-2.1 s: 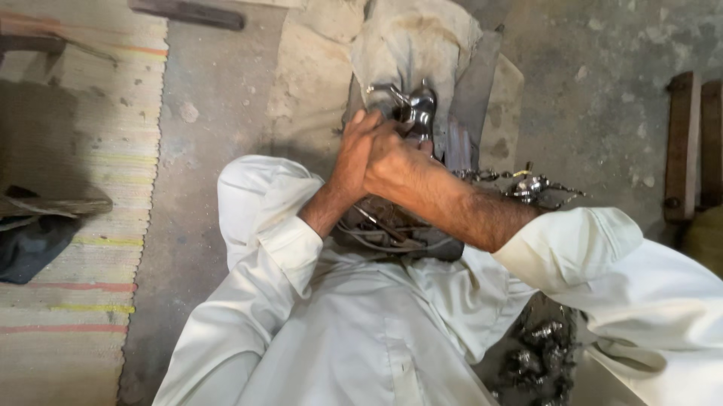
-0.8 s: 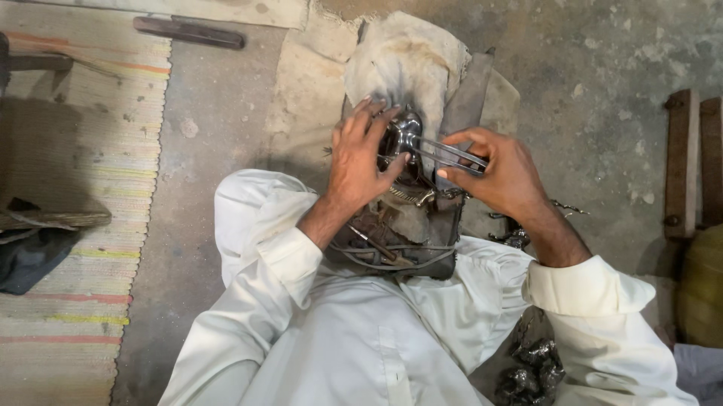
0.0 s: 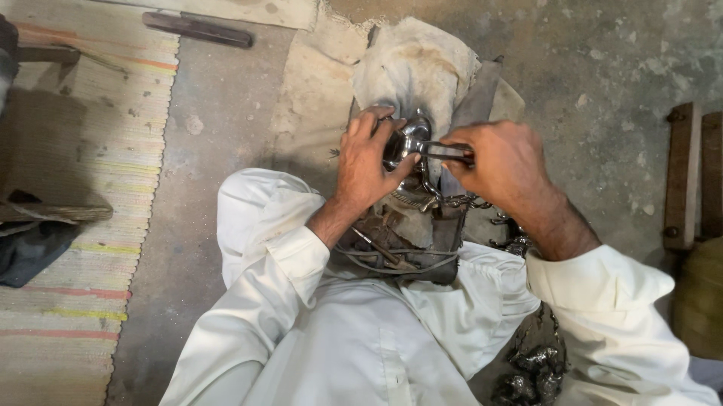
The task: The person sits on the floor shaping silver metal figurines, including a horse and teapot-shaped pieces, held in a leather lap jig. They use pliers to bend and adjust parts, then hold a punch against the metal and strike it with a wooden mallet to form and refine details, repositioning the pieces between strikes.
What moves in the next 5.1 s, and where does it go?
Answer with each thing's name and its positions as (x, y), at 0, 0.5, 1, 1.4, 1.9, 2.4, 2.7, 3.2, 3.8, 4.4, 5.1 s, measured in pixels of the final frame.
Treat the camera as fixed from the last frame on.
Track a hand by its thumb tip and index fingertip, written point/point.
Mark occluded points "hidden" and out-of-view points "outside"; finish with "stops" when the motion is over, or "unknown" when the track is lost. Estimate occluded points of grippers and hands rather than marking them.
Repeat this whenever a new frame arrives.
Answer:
silver antelope figurine with spiral horns: (413, 153) (409, 157) (404, 157) (405, 156) (404, 155) (404, 154) (404, 154) (400, 154) (396, 153) (402, 151) (395, 146)
two-pronged steel hand tool: (445, 151) (429, 150) (427, 151) (426, 152) (424, 153) (436, 151) (437, 151) (422, 150) (425, 148) (428, 145) hidden
left hand: (411, 158)/(400, 119) (410, 160)/(398, 122) (390, 158)/(392, 125) (386, 154)/(392, 124) (397, 159)/(388, 123) (402, 159)/(388, 122) (403, 159)/(390, 122) (399, 158)/(386, 121) (400, 157)/(387, 120) (400, 155)/(387, 119) (375, 147)/(385, 122)
right hand: (448, 166)/(445, 144) (448, 154)/(427, 146) (446, 157)/(420, 149) (446, 170)/(430, 168) (426, 158)/(423, 146) (434, 167)/(435, 144) (436, 166)/(438, 143) (432, 157)/(417, 144) (424, 144)/(419, 142) (430, 157)/(427, 140) (413, 178)/(412, 172)

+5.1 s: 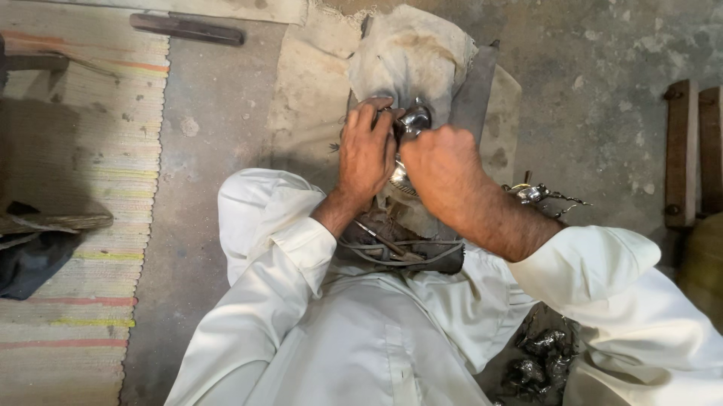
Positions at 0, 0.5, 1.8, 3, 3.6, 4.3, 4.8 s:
silver antelope figurine with spiral horns: (409, 133) (411, 142) (413, 147) (409, 155) (410, 167) (421, 188) (423, 185)
two-pronged steel hand tool: hidden hidden hidden (464, 131) (452, 136) (448, 144) (450, 144)
left hand: (388, 134)/(399, 109) (381, 139)/(398, 106) (388, 137)/(406, 104) (382, 146)/(404, 116) (388, 161)/(421, 135) (397, 178)/(431, 154) (399, 175)/(431, 151)
right hand: (428, 164)/(427, 159) (446, 149)/(448, 146) (445, 129)/(449, 130) (463, 150)/(457, 119) (460, 151)/(451, 129) (460, 134)/(443, 135) (462, 134)/(446, 136)

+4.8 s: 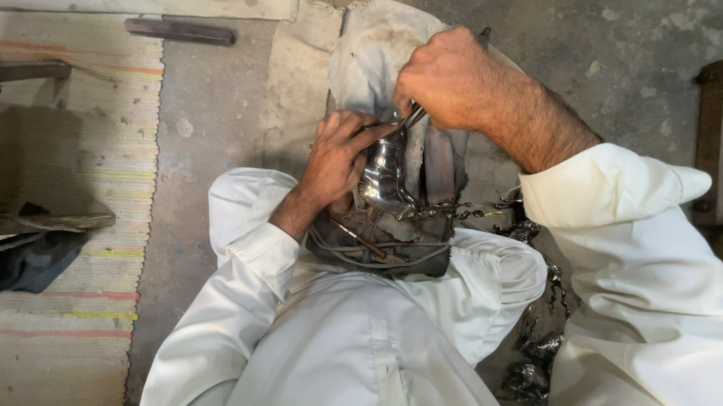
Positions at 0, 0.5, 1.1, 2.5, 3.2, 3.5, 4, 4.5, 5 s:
silver antelope figurine with spiral horns: (386, 167) (378, 160) (374, 157) (363, 161) (363, 167) (362, 166) (365, 169) (368, 162) (372, 160)
two-pronged steel hand tool: (415, 116) (406, 111) hidden hidden (391, 131) (391, 127) (394, 120) (413, 104) (404, 107)
left hand: (360, 156)/(392, 126) (351, 152)/(386, 119) (346, 147)/(383, 114) (336, 154)/(358, 110) (336, 150)/(367, 118) (336, 154)/(369, 124) (337, 158)/(372, 127) (341, 153)/(378, 120) (344, 151)/(380, 118)
right hand: (428, 102)/(409, 106) (423, 103)/(400, 99) (419, 106)/(398, 101) (387, 121)/(381, 123) (410, 130)/(397, 124) (410, 124)/(394, 121) (414, 130)/(394, 114) (426, 121)/(410, 102) (423, 105)/(403, 98)

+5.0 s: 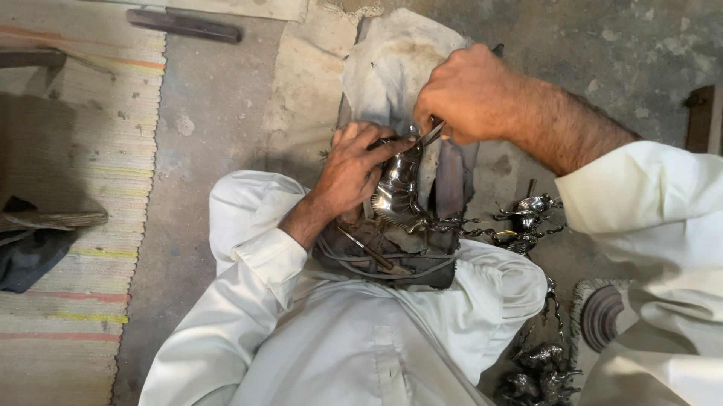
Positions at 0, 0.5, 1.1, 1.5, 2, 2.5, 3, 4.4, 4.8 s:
silver antelope figurine with spiral horns: (399, 178) (399, 186) (396, 188) (369, 197) (353, 210) (351, 213) (349, 215) (345, 207) (345, 206)
two-pronged steel hand tool: (433, 132) (437, 147) (565, 213) (533, 237) (436, 227) (412, 202) (411, 201) (377, 164) (373, 162)
left hand: (372, 168)/(411, 141) (373, 177)/(407, 142) (457, 243)/(472, 230) (301, 182)/(318, 176) (283, 194)/(302, 202) (282, 203)/(300, 212) (282, 204)/(298, 213) stops
right hand: (451, 132)/(433, 124) (452, 141)/(433, 138) (553, 220)/(567, 199) (540, 233)/(526, 222) (428, 239)/(436, 212) (406, 214)/(409, 188) (404, 211)/(405, 184) (387, 170)/(377, 159) (388, 167)/(375, 159)

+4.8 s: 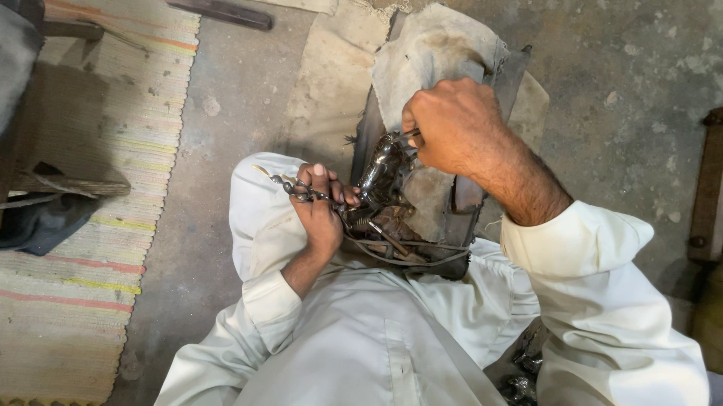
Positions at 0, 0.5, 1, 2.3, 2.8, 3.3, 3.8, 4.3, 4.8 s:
two-pronged steel hand tool: (411, 135) (406, 149) (400, 164) (409, 159) (420, 170) (431, 182) (428, 182) (407, 175) hidden
right hand: (425, 141)/(414, 132) (421, 143)/(417, 140) (404, 170)/(406, 162) (442, 176)/(421, 167) (448, 175)/(442, 170) (418, 199)/(420, 168) (422, 195)/(423, 171) (424, 184)/(408, 170) (421, 186)/(408, 183)

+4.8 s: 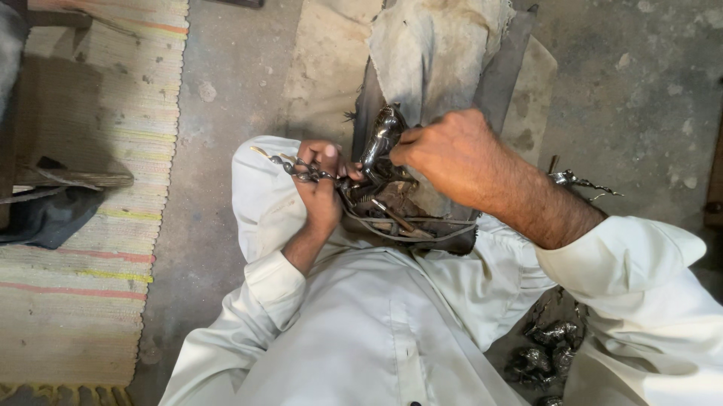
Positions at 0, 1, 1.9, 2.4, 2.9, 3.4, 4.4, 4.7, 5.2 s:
left hand: (329, 149)/(334, 154) (353, 180)/(391, 152) (366, 172)/(386, 135) (345, 177)/(380, 122) (351, 173)/(377, 124) (349, 175)/(379, 123) (335, 177)/(375, 124) stops
right hand: (424, 160)/(410, 158) (433, 164)/(425, 155) (421, 165)/(422, 152) (420, 164)/(424, 143) (421, 154)/(413, 146) (413, 163)/(421, 144) (416, 173)/(416, 167) (420, 168)/(413, 159) (433, 157)/(418, 145)

